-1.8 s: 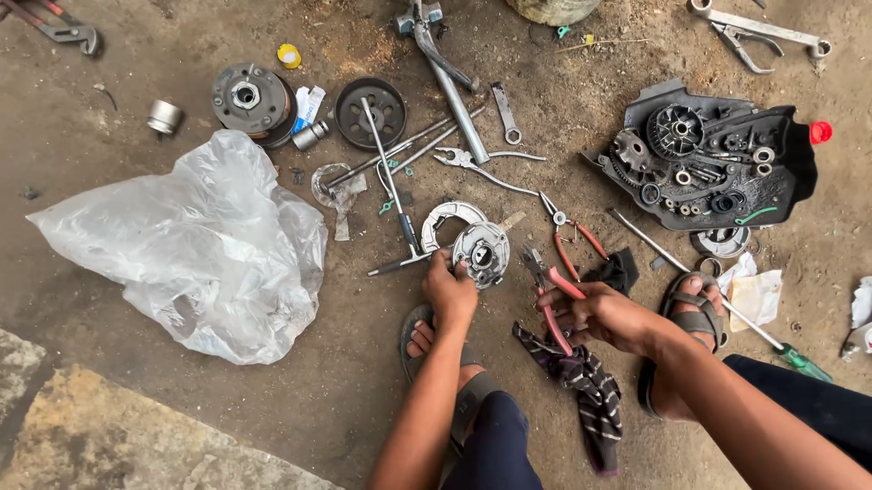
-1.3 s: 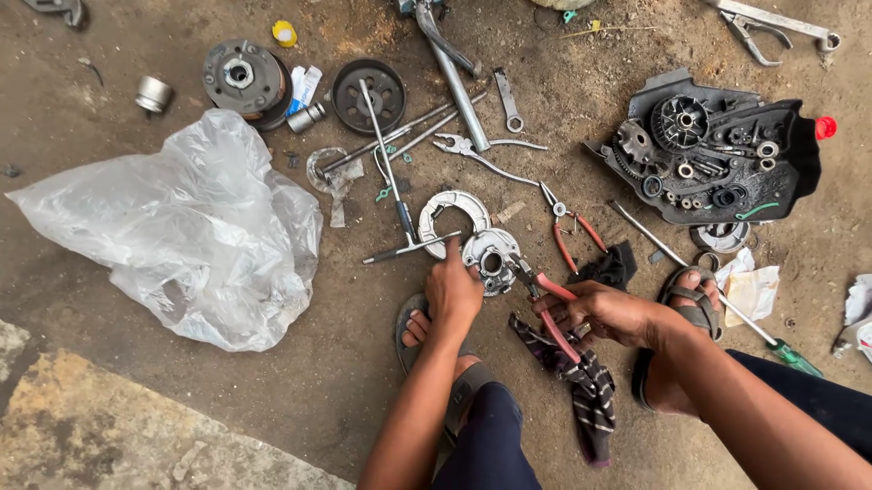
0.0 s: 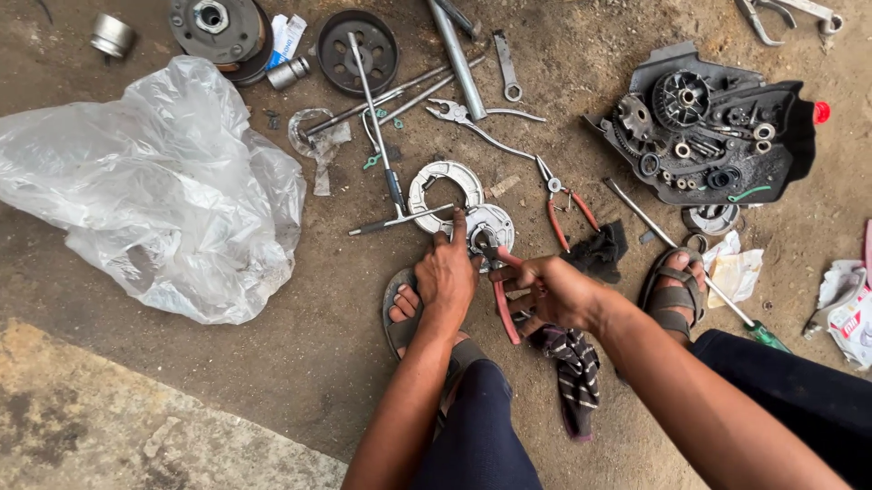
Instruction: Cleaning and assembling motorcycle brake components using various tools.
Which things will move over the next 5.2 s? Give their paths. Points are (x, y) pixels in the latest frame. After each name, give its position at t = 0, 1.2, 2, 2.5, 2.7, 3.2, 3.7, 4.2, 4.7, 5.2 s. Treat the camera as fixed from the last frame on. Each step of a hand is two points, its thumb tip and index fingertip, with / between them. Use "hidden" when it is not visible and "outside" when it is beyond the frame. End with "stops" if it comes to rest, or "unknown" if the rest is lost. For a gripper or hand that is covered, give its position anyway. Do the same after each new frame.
pink-handled combination pliers: (505, 283) (508, 272) (505, 267) (496, 253) (499, 254) (506, 257) (504, 248) stops
left hand: (480, 262)/(455, 210) (477, 258)/(451, 207) (480, 255)/(453, 205) (476, 259)/(455, 203) (476, 258)/(456, 203) (478, 266)/(463, 202) (479, 257)/(462, 191) stops
right hand: (519, 281)/(493, 256) (515, 269)/(522, 268) (505, 263)/(512, 241) (500, 261)/(498, 249) (502, 262)/(502, 246) (505, 259)/(504, 246) (504, 254)/(506, 235) stops

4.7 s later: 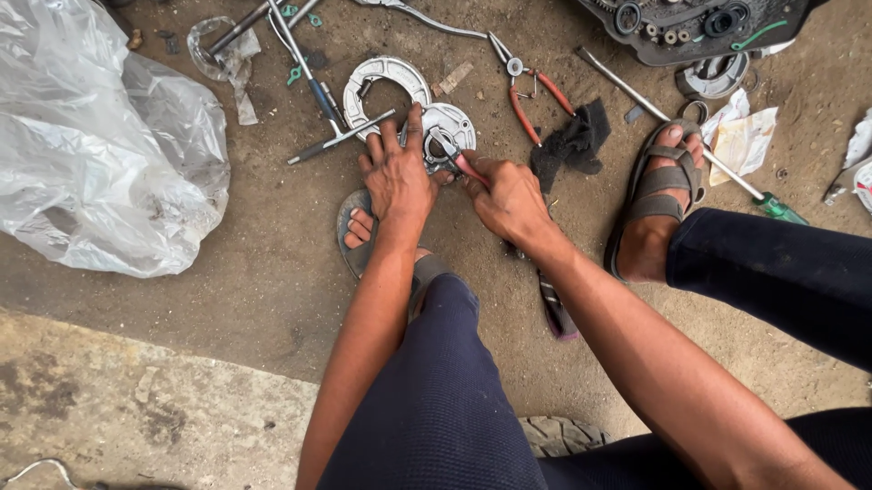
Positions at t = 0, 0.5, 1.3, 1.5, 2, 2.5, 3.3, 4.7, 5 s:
round silver metal plate with centre hole: (444, 137) (443, 140) (444, 144) (454, 149) (445, 147) (441, 149) (444, 150) (440, 153) (447, 164)
pink-handled combination pliers: (465, 165) (462, 166) (461, 165) (457, 165) (486, 182) (482, 174) (476, 179) hidden (492, 102)
left hand: (446, 180)/(412, 107) (446, 177)/(412, 106) (445, 184)/(414, 112) (439, 181)/(422, 122) (446, 178)/(414, 111) (447, 180)/(415, 113) (446, 181)/(418, 112) (451, 183)/(421, 119) (453, 181)/(420, 124)
right hand: (467, 182)/(468, 156) (464, 181)/(468, 154) (459, 170)/(455, 159) (447, 165)/(455, 166) (470, 173)/(468, 161) (458, 155)/(472, 158) (455, 159)/(469, 149) (455, 150)/(467, 139) (442, 154)/(413, 157)

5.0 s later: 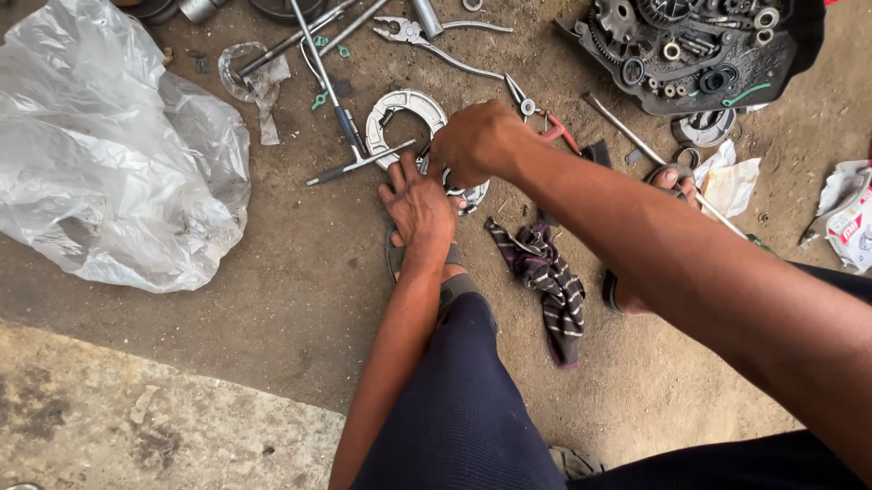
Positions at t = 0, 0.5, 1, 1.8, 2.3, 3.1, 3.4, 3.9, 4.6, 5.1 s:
round silver metal plate with centre hole: (458, 185) (453, 172) (464, 180) (513, 113) (473, 69) (398, 94) (409, 115) (392, 105) (450, 165) (466, 174)
pink-handled combination pliers: (534, 139) (552, 167) (566, 190) (558, 260) stops
left hand: (463, 201)/(434, 145) (455, 200)/(435, 135) (451, 199)/(440, 146) (512, 212)/(498, 214) (459, 216)/(444, 189) (444, 162)/(421, 138) (449, 176)/(429, 142) (400, 150)/(390, 137) (442, 157)/(449, 153) (455, 176)/(443, 158)
right hand: (465, 178)/(433, 178) (476, 174)/(480, 165) (562, 190)/(574, 187) (588, 74)/(480, 118) (619, 89)/(483, 136) (489, 197)/(490, 153) (463, 205)/(482, 161) (485, 197)/(470, 154) (508, 229)/(493, 178) (494, 212)/(484, 187)

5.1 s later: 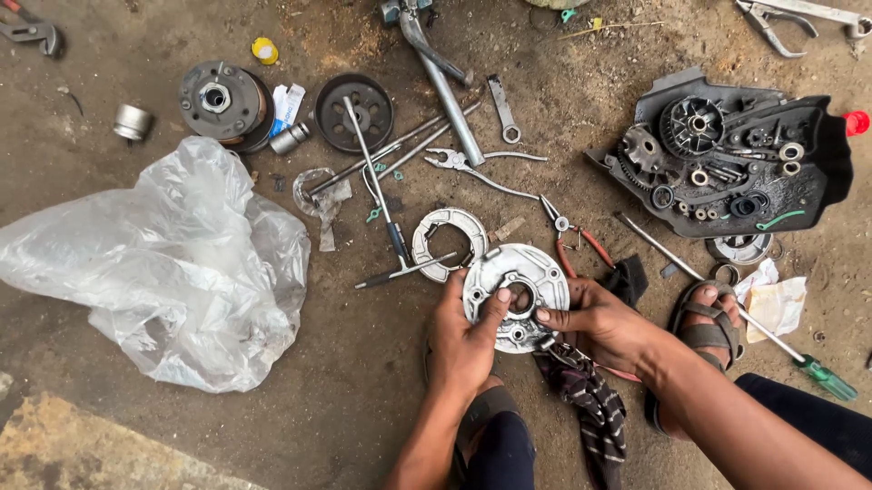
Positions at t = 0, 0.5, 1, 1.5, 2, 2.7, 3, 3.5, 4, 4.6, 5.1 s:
round silver metal plate with centre hole: (516, 298) (524, 307) (525, 304) (513, 291) (506, 281) (506, 281) (502, 273) (499, 272) (499, 273) (506, 268) (507, 268)
pink-handled combination pliers: (612, 367) (612, 367) (612, 367) (612, 367) (601, 368) (590, 369) (608, 358) stops
orange-handled circlip pliers: (570, 237) (570, 237) (570, 237) (570, 237) (570, 237) (570, 237) (570, 237) (562, 284) (514, 304) (516, 299) (526, 295)
left hand: (506, 291)/(495, 271) (516, 293)/(505, 273) (505, 312)/(480, 285) (500, 313)/(469, 277) (480, 313)/(450, 289) (494, 308)/(476, 286) (495, 307)/(474, 263) (499, 302)/(479, 244) (499, 302)/(478, 243) stops
right hand: (540, 316)/(530, 290) (547, 321)/(531, 305) (543, 317)/(552, 290) (532, 309)/(542, 271) (555, 327)/(558, 293) (565, 400)/(569, 365) (560, 273)/(593, 228) (555, 301)/(556, 300) (516, 331)/(528, 289) (507, 328)/(520, 286) (521, 313)/(524, 275)

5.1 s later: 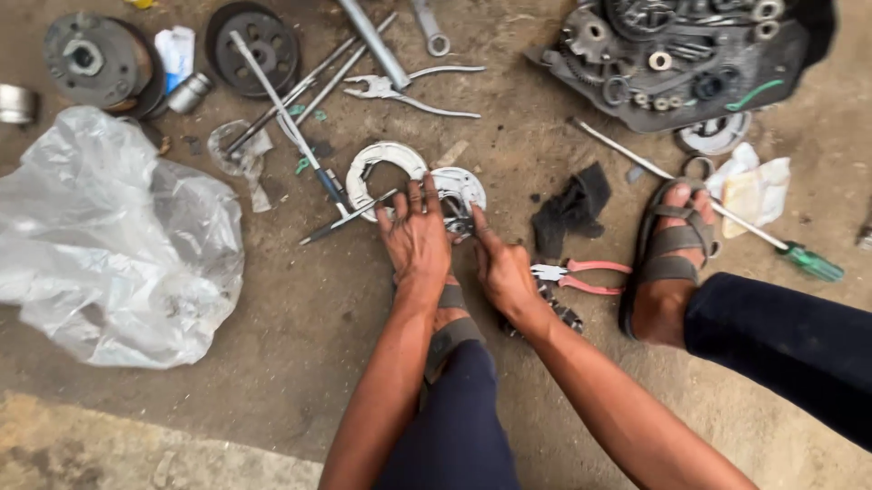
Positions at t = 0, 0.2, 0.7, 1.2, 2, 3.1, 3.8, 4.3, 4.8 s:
round silver metal plate with centre hole: (455, 201) (455, 203) (453, 207) (458, 212) (476, 215) (462, 202) (463, 199) (465, 198) (468, 187)
orange-handled circlip pliers: (471, 227) (472, 225) hidden hidden hidden (482, 228) (478, 224) (482, 222) (480, 211)
left hand: (456, 238)/(422, 173) (451, 239)/(422, 175) (434, 210)/(421, 182) (437, 223)/(432, 194) (423, 211)/(416, 195) (467, 226)/(438, 182) (463, 224)/(437, 177) (464, 223)/(436, 176) (464, 213)/(435, 173)
right hand: (480, 247)/(477, 206) (480, 242)/(475, 203) (485, 236)/(472, 199) (471, 242)/(474, 202) (451, 226)/(457, 212) (477, 241)/(482, 202) (481, 244)/(482, 206) (483, 241)/(483, 197) (485, 224)/(484, 181)

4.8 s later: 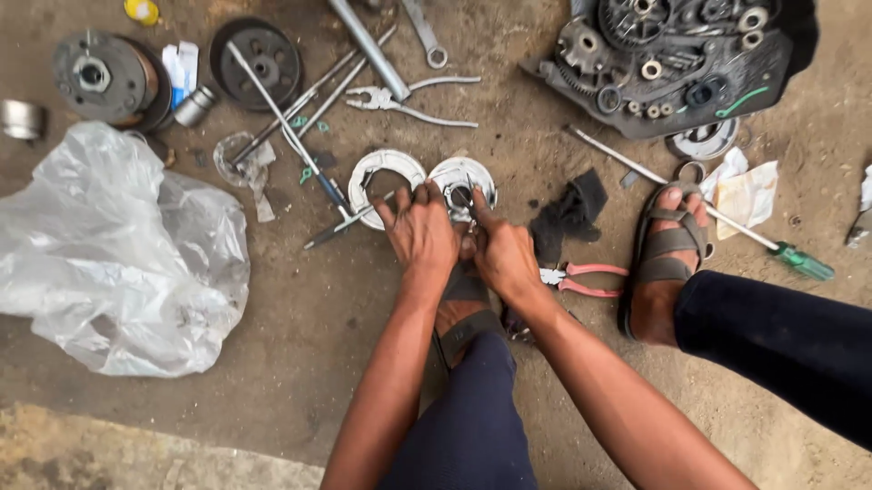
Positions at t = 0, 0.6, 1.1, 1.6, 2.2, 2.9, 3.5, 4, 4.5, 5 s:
round silver metal plate with centre hole: (462, 193) (458, 198) (456, 217) (439, 220) stops
pink-handled combination pliers: (580, 279) (580, 279) (580, 279) (580, 279) (567, 289) (572, 298) (559, 307) (531, 289) (571, 313) (574, 277)
orange-handled circlip pliers: (474, 222) (493, 207) (486, 229) (503, 262) (497, 260) (499, 258) (488, 258) (484, 253) (489, 254) (471, 253)
left hand: (458, 222)/(427, 181) (439, 207)/(421, 180) (427, 213)/(428, 194) (503, 268)/(503, 192) (496, 251)/(506, 243) (510, 250)/(504, 237) (496, 251)/(500, 244) (499, 261)/(493, 250) (491, 273)/(494, 253) (501, 243)/(492, 247)
right hand: (480, 232)/(478, 189) (503, 216)/(474, 176) (483, 240)/(467, 200) (496, 229)/(503, 227) (565, 297)/(581, 275) (574, 310)/(589, 282) (540, 299)/(560, 294) (534, 311)/(546, 295) (541, 309)/(563, 301) (552, 292)/(565, 273)

